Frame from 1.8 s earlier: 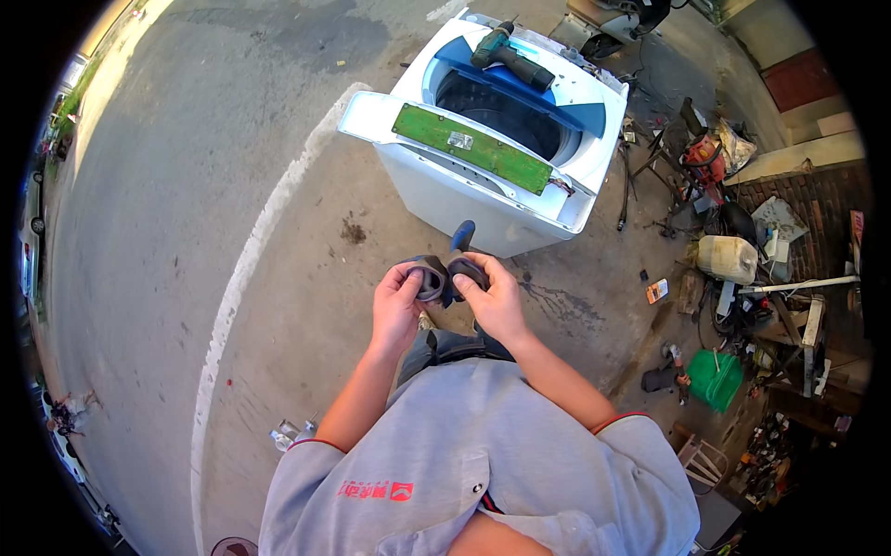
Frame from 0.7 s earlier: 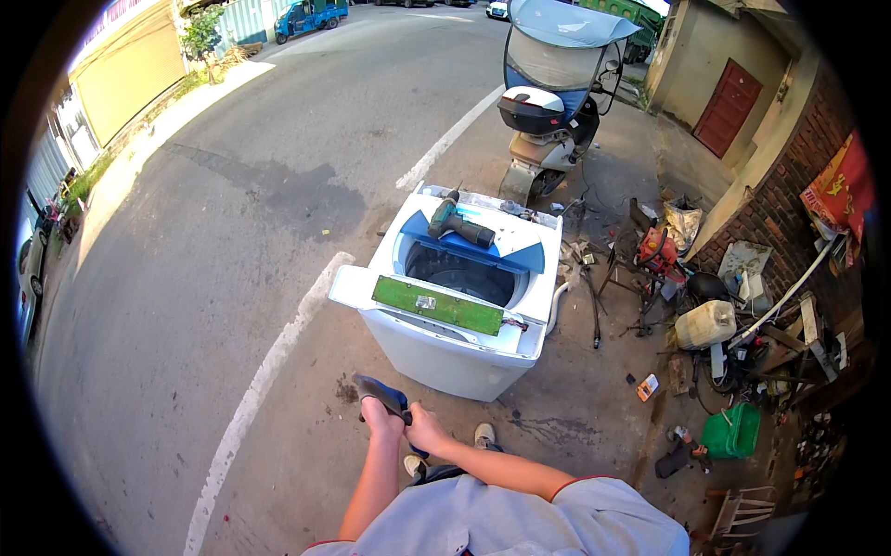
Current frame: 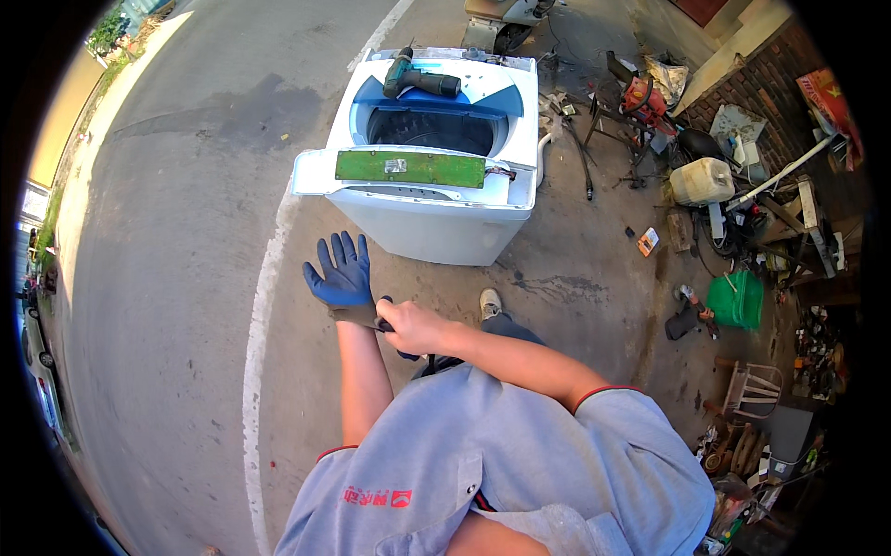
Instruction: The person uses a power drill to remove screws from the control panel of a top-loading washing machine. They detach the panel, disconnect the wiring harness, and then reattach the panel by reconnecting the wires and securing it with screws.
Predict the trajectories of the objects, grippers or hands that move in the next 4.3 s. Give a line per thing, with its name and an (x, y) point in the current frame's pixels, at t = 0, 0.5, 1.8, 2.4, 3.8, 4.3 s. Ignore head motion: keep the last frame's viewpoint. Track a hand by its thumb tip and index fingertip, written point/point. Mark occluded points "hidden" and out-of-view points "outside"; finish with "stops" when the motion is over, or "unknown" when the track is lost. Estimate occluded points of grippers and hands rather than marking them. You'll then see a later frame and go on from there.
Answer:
long green circuit board: (409, 167) (409, 167) (409, 167) (411, 172) (413, 175) (425, 197)
white control panel cover: (401, 181) (401, 181) (401, 181) (408, 180) (412, 191) (418, 204)
left hand: (304, 259)/(326, 234) (411, 333)/(402, 316) (431, 315)/(428, 310) (406, 216)/(408, 170) (375, 189)/(399, 164) (389, 210)/(417, 188)
right hand: (389, 330)/(387, 318) (390, 298)/(393, 306) (393, 197)/(371, 183) (497, 174)/(490, 175) (508, 197)/(507, 204) (523, 208)/(525, 226)

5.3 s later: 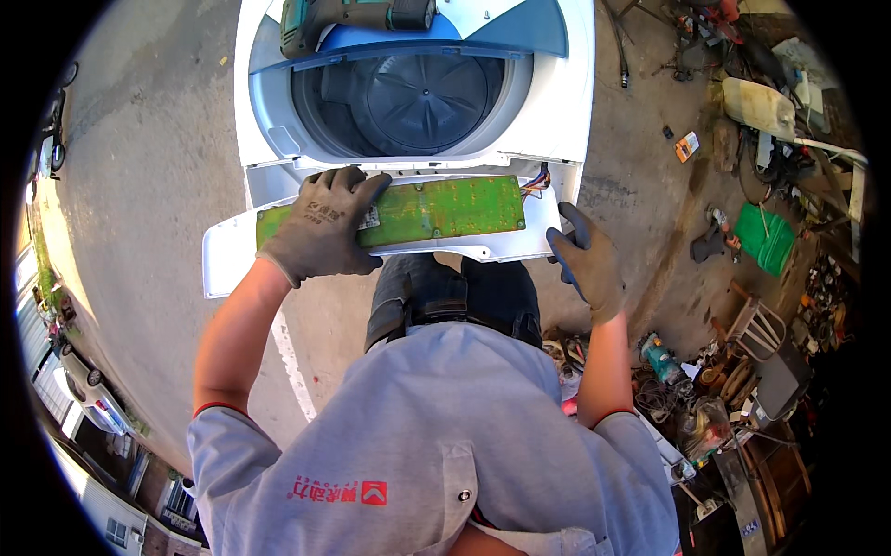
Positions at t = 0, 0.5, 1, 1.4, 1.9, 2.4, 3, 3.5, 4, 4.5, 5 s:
teal cordless drill: (341, 14) (329, 13) (318, 14) (381, 8) (387, 205) (345, 185) (306, 184) (296, 176) (296, 176) (470, 227) (487, 212)
long green circuit board: (397, 213) (390, 196) (371, 200) (376, 201) (378, 198) (384, 194) (384, 190) (390, 186) (389, 187) (377, 199) (397, 192)
white control panel cover: (390, 234) (382, 213) (366, 216) (365, 215) (360, 213) (363, 210) (365, 210) (371, 207) (369, 209) (360, 217) (379, 208)
left hand: (363, 259)/(382, 175) (379, 221)/(387, 148) (330, 241)/(274, 172) (335, 218)/(308, 156) (353, 206)/(344, 151) (352, 203)/(348, 156) (354, 196)/(344, 152) (348, 174)/(349, 155) (347, 171)/(350, 156) (343, 153)/(358, 142) (416, 170)/(423, 137)
right hand: (552, 234)/(560, 215) (372, 14)/outside (350, 14)/outside (378, 95)/(365, 6) (389, 252)/(393, 178) (352, 236)/(355, 170) (297, 235)/(302, 190) (301, 222)/(296, 200) (288, 227)/(299, 190) (437, 270)/(467, 208) (452, 257)/(476, 211)

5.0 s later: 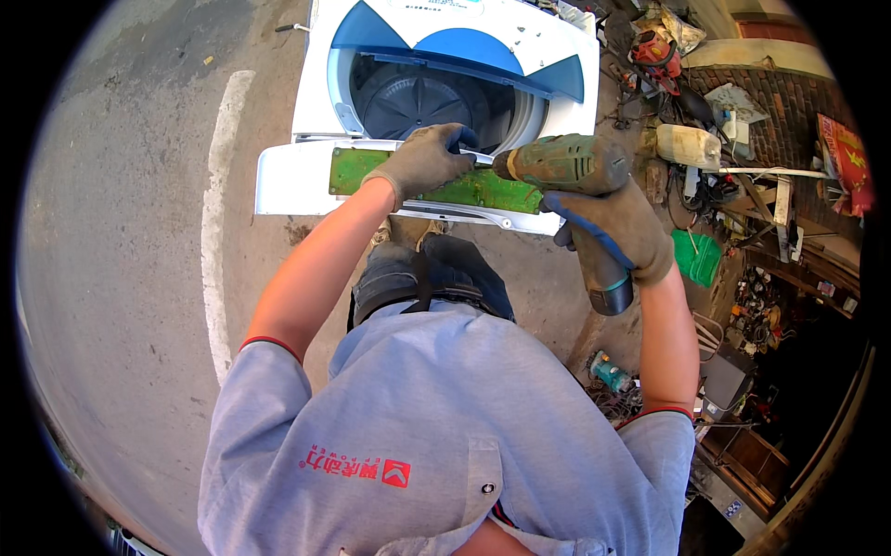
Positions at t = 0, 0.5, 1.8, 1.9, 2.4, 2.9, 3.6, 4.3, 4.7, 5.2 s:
teal cordless drill: (574, 175) (572, 174) (584, 147) (612, 95) (397, 3) (432, 6) stops
long green circuit board: (440, 183) (438, 180) (434, 183) (431, 182) (444, 179) (444, 179) (430, 170) (434, 162) (436, 156) (424, 144)
white control panel cover: (418, 197) (418, 197) (414, 195) (410, 196) (426, 196) (426, 196) (426, 196) (426, 196) (426, 196) (442, 191)
left hand: (469, 164)/(468, 141) (472, 180)/(481, 158) (470, 178)/(467, 166) (466, 178)/(464, 165) (405, 168)/(418, 171) (286, 178)/(301, 183) (328, 157)/(319, 178) (322, 140)/(324, 151) (316, 128)/(327, 130) (300, 123)/(309, 129)
right hand: (557, 200)/(556, 179) (554, 201)/(550, 183) (578, 171)/(562, 142) (609, 126)/(589, 93) (415, 7)/outside (573, 121)/(576, 104) (519, 184)/(518, 194) (538, 169)/(525, 188) (540, 155)/(525, 174) (524, 191)/(544, 172)

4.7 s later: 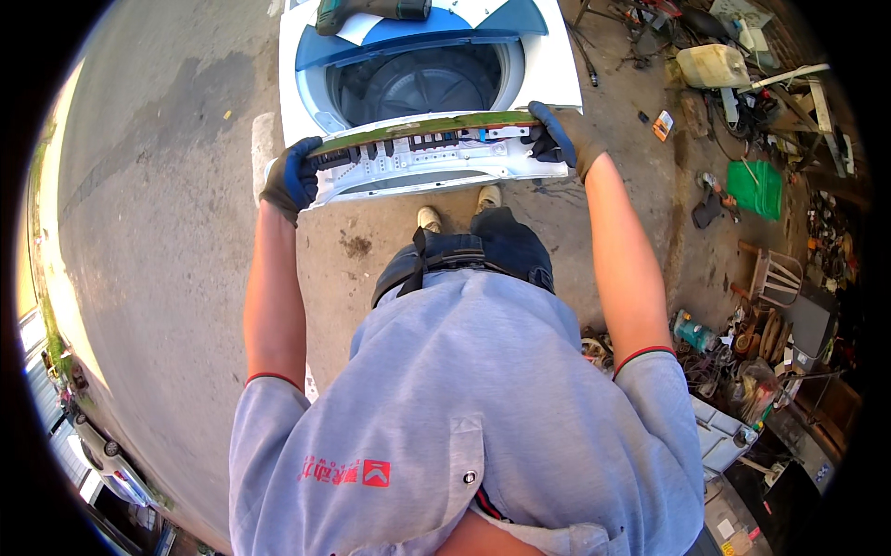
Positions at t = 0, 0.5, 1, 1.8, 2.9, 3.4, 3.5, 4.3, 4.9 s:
long green circuit board: (422, 131) (417, 126) (378, 109) (404, 111) (406, 116) (393, 114) (392, 114) (415, 120) (432, 127)
white control panel cover: (422, 164) (431, 160) (446, 164) (458, 157) stops
left hand: (311, 141)/(323, 139) (298, 141)/(306, 143) (271, 130)/(288, 135) (275, 133)/(285, 135) (285, 137)/(298, 137) (291, 138)/(301, 135) (286, 140)/(298, 138) (291, 144)/(304, 139) (304, 147)/(315, 146)
right hand: (531, 100)/(525, 124) (524, 141)/(544, 118) (494, 143)/(536, 107) (472, 133)/(523, 99) (469, 136)/(521, 105) (500, 144)/(540, 120) (515, 143)/(519, 136) (503, 115)/(493, 121) (535, 109)/(521, 129)

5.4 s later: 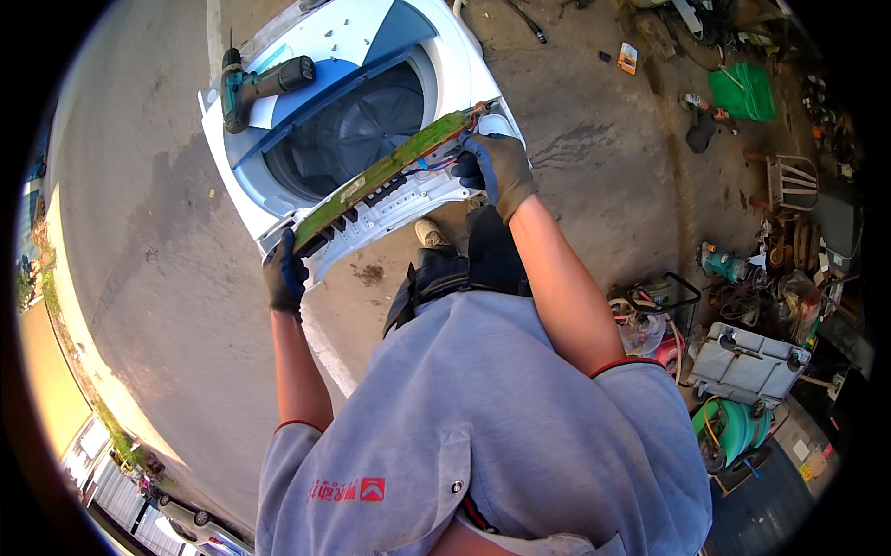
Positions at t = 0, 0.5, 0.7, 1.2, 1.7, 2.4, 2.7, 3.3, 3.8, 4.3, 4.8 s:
long green circuit board: (376, 178) (377, 180) (378, 179) (386, 181) (387, 171) (372, 172) (365, 165) (351, 120) (345, 162) (350, 166) (340, 160)
white control panel cover: (393, 206) (393, 206) (393, 206) (393, 206) (405, 205) (463, 194) (423, 180) (396, 124) (404, 164) (405, 170) (395, 165)
left hand: (286, 233)/(299, 236) (291, 231)/(304, 249) (293, 234)/(304, 251) (330, 210)/(315, 216) (405, 202)/(374, 148) (387, 201)/(359, 164) (374, 198)/(365, 168) (347, 186)/(343, 148) (351, 201)/(341, 163) (355, 203)/(341, 169) (344, 202)/(337, 169)
right hand: (465, 130)/(458, 148) (465, 120)/(464, 140) (464, 124)/(463, 140) (477, 139)/(473, 151) (469, 141)/(465, 153) (494, 149)/(485, 153) (440, 208)/(449, 199) (433, 197)/(441, 191) (431, 193)/(432, 193) (420, 191)/(422, 193) (416, 194)/(417, 197)

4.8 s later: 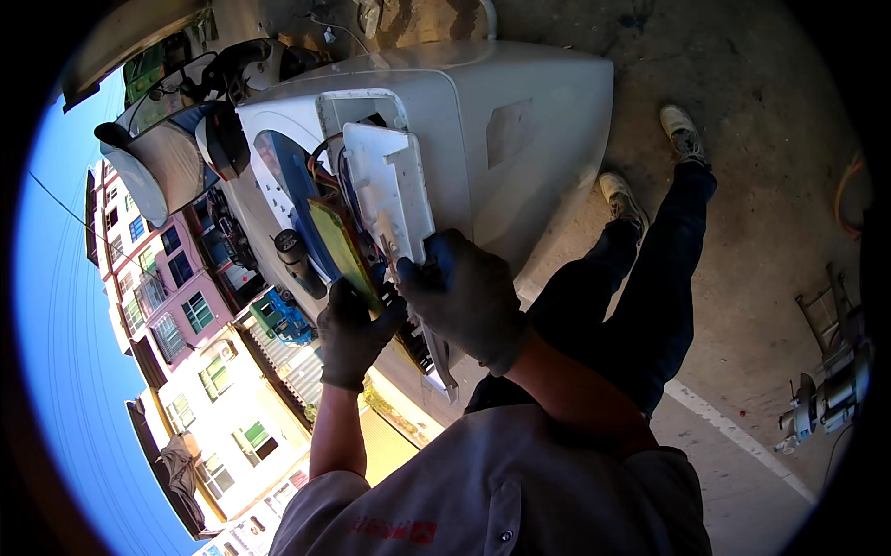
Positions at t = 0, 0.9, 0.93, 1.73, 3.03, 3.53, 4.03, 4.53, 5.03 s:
long green circuit board: (359, 278) (343, 292) (343, 292) (333, 301) (353, 298) (351, 296) (349, 297) (351, 299) (370, 306)
white control panel cover: (404, 234) (387, 243) (387, 243) (393, 261) (390, 286) (388, 283) (379, 282) (389, 289) (412, 296)
left hand: (399, 303)/(367, 284) (380, 320)/(371, 286) (376, 321)/(368, 290) (338, 321)/(345, 293) (367, 321)/(359, 277) (365, 323)/(359, 281) (364, 330)/(357, 290) (367, 334)/(355, 286) (361, 303)/(359, 280)
right hand: (404, 271)/(428, 258) (370, 291)/(394, 254) (368, 292)/(392, 254) (377, 286)/(419, 216) (360, 260)/(395, 212) (360, 265)/(390, 216) (352, 276)/(388, 222) (365, 270)/(388, 227) (392, 249)/(405, 266)

